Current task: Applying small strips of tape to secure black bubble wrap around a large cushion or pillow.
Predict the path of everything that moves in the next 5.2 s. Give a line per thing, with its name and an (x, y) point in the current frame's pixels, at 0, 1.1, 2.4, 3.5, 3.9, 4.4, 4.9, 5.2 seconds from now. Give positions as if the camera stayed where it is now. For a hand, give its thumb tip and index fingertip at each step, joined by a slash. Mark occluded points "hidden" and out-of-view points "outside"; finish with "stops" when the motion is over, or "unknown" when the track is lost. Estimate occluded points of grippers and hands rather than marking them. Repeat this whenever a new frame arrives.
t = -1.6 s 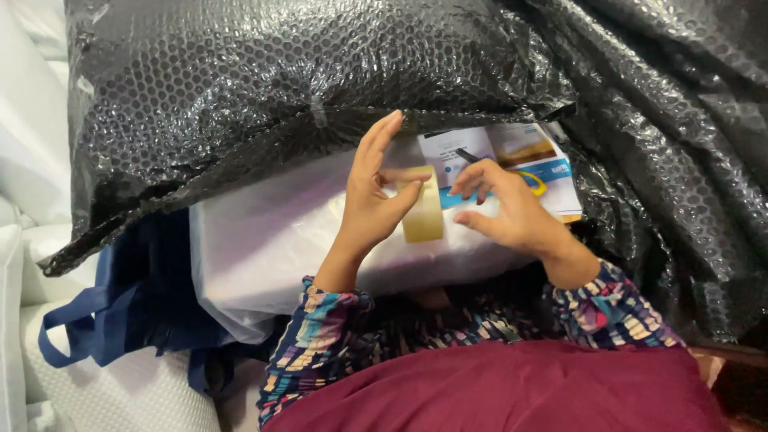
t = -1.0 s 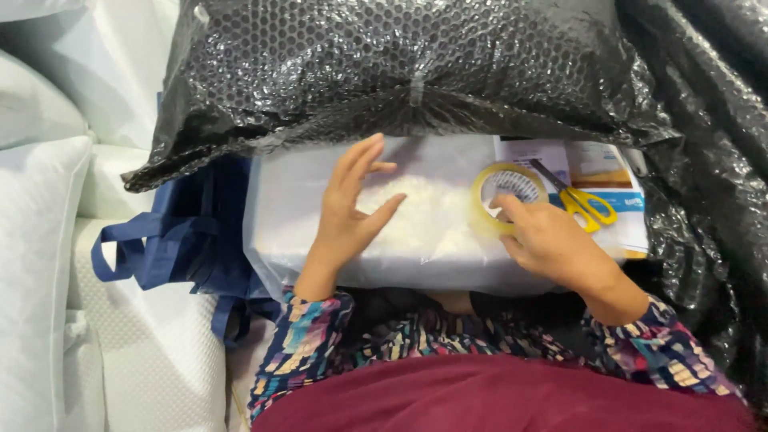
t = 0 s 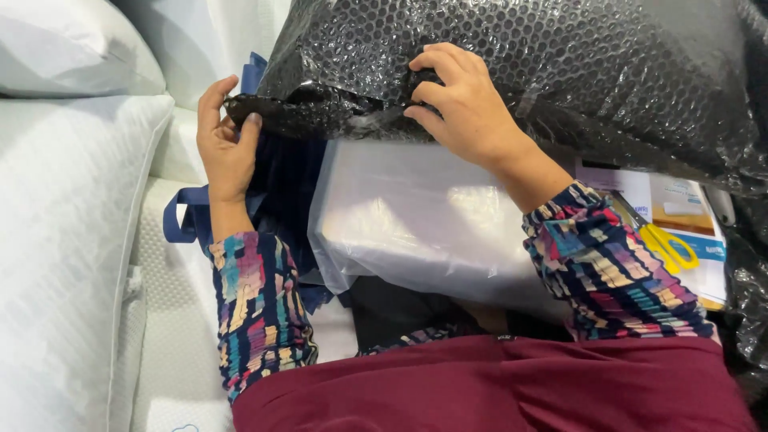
black bubble wrap around cushion: (504, 72) (499, 62) (485, 65) stops
small strip of clear tape: hidden hidden hidden hidden hidden hidden (261, 33) (292, 67)
left hand: (253, 116)/(236, 83) (245, 112)/(233, 84) (236, 138)/(216, 129) (274, 97)/(232, 68) (279, 103)/(235, 67) (282, 104)/(239, 66) (281, 106)/(273, 96) (283, 102)/(285, 111)
right hand: (407, 109)/(421, 107) (354, 131)/(361, 102) (332, 110)/(328, 96) (324, 87)/(323, 74) (263, 68)/(242, 43) (241, 57)/(224, 31) (273, 22)/outside (310, 50)/(289, 12)

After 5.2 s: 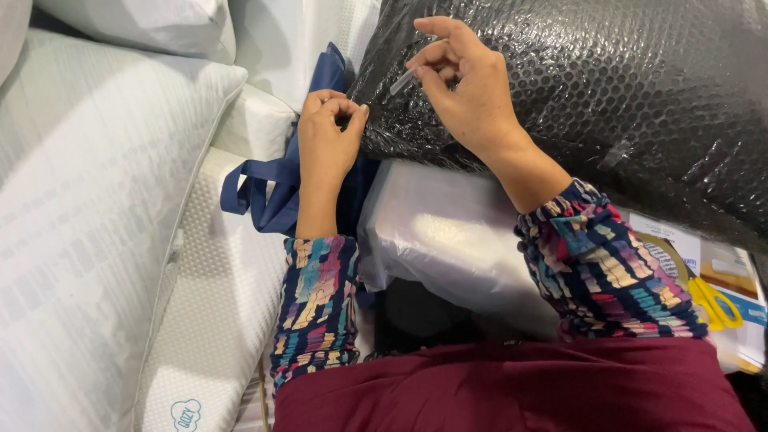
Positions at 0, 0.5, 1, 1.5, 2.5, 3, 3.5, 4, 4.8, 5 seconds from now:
black bubble wrap around cushion: (564, 96) (566, 98) (568, 102) (565, 99) (559, 97) (561, 102) (559, 104) (557, 103) (548, 102) (544, 102)
small strip of clear tape: (402, 82) (393, 102) (393, 108) hidden hidden (381, 102) (382, 130) (384, 123) (378, 132) (378, 134)
left hand: (364, 108)/(363, 117) (368, 118)/(361, 130) (372, 135)/(385, 124) (373, 134)/(374, 122) (371, 137)/(366, 134) (371, 138)/(375, 136) (370, 136)/(378, 127) stops
right hand: (422, 67)/(416, 28) (410, 94)/(403, 45) (408, 91)/(389, 79) (390, 124)/(357, 113) (396, 123)/(360, 108) (401, 104)/(387, 54) (399, 120)/(371, 86) (400, 111)/(380, 72) (397, 122)/(371, 108) (395, 125)/(372, 110)

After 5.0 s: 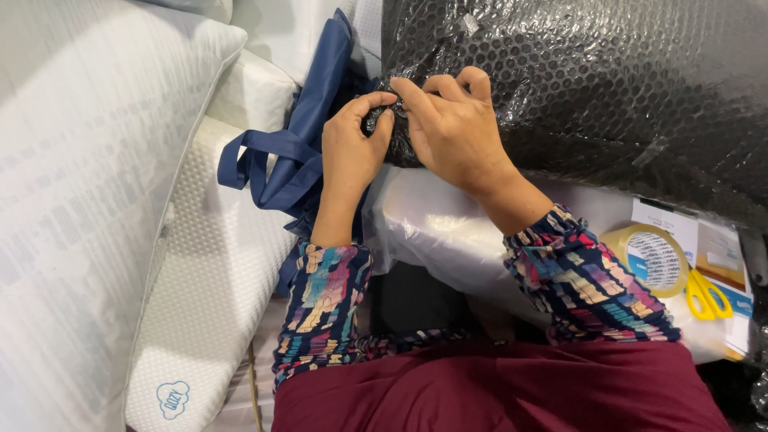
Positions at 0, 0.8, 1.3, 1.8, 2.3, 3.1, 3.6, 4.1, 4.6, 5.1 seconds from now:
black bubble wrap around cushion: (582, 84) (583, 85) (582, 87) (582, 87) (580, 90) (589, 90) (608, 98) (628, 111) stops
small strip of clear tape: (400, 109) (412, 108) (410, 108) (402, 102) (399, 105) (414, 108) (407, 80) stops
left hand: (387, 113)/(394, 99) (386, 111)/(395, 99) (386, 111)/(387, 106) (383, 112)/(396, 106) (386, 113)/(398, 109) (404, 125)/(405, 116) (395, 89)/(389, 79) (498, 177)/(503, 160) (613, 261)/(603, 295) (699, 345)/(685, 369)
right hand: (419, 101)/(397, 82) (419, 151)/(407, 132) (425, 103)/(413, 96) (420, 90)/(403, 67) (423, 94)/(405, 62) (436, 72)/(420, 68) (530, 41)/(505, 66) (579, 176)/(574, 161) (615, 268)/(614, 249) (651, 332)/(644, 324)

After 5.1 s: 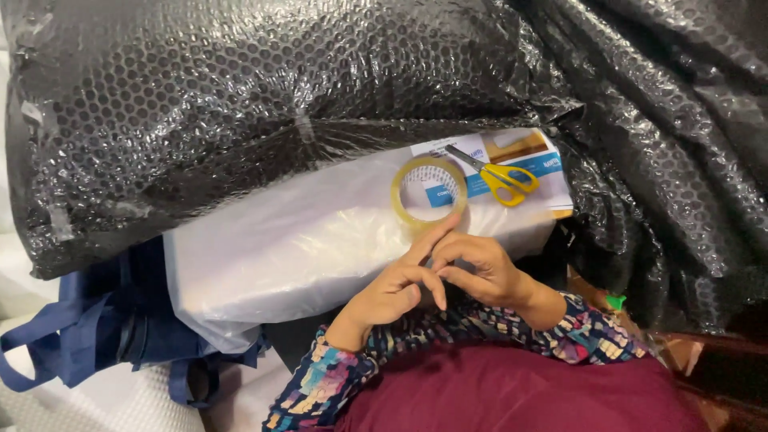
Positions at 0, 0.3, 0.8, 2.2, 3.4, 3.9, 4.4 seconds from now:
roll of clear yellowish tape: (428, 194) (428, 194) (428, 194) (399, 218) (400, 229) (388, 238) (379, 235)
left hand: (422, 292)/(452, 304) (453, 296)/(468, 300) (443, 240)/(437, 214) (381, 233)/(380, 201) (400, 246)/(381, 212) (387, 245)/(382, 202) (384, 247)/(364, 225)
right hand: (437, 273)/(430, 269) (491, 229)/(482, 230) (533, 174)/(537, 176) (408, 251)/(403, 230) (408, 208)/(401, 218) (403, 187)/(380, 181) (390, 231)/(383, 229)

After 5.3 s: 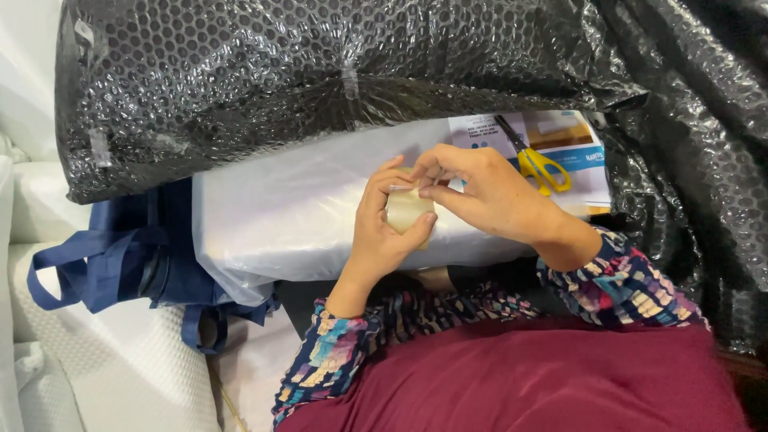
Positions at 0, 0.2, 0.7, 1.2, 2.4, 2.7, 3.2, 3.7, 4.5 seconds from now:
yellow-handled scissors: (532, 158) (532, 158) (532, 158) (532, 158) (519, 190) (500, 201) (480, 199) stops
left hand: (438, 215)/(412, 191) (439, 217)/(413, 189) (441, 222)/(412, 204) (420, 201)/(417, 188) stops
right hand: (424, 189)/(415, 180) (424, 187)/(415, 174) (428, 190)/(420, 169) (437, 185)/(435, 150) (543, 214)/(524, 180) (521, 229)/(500, 190) (506, 220)/(487, 184) (499, 220)/(482, 187) (508, 211)/(488, 186)

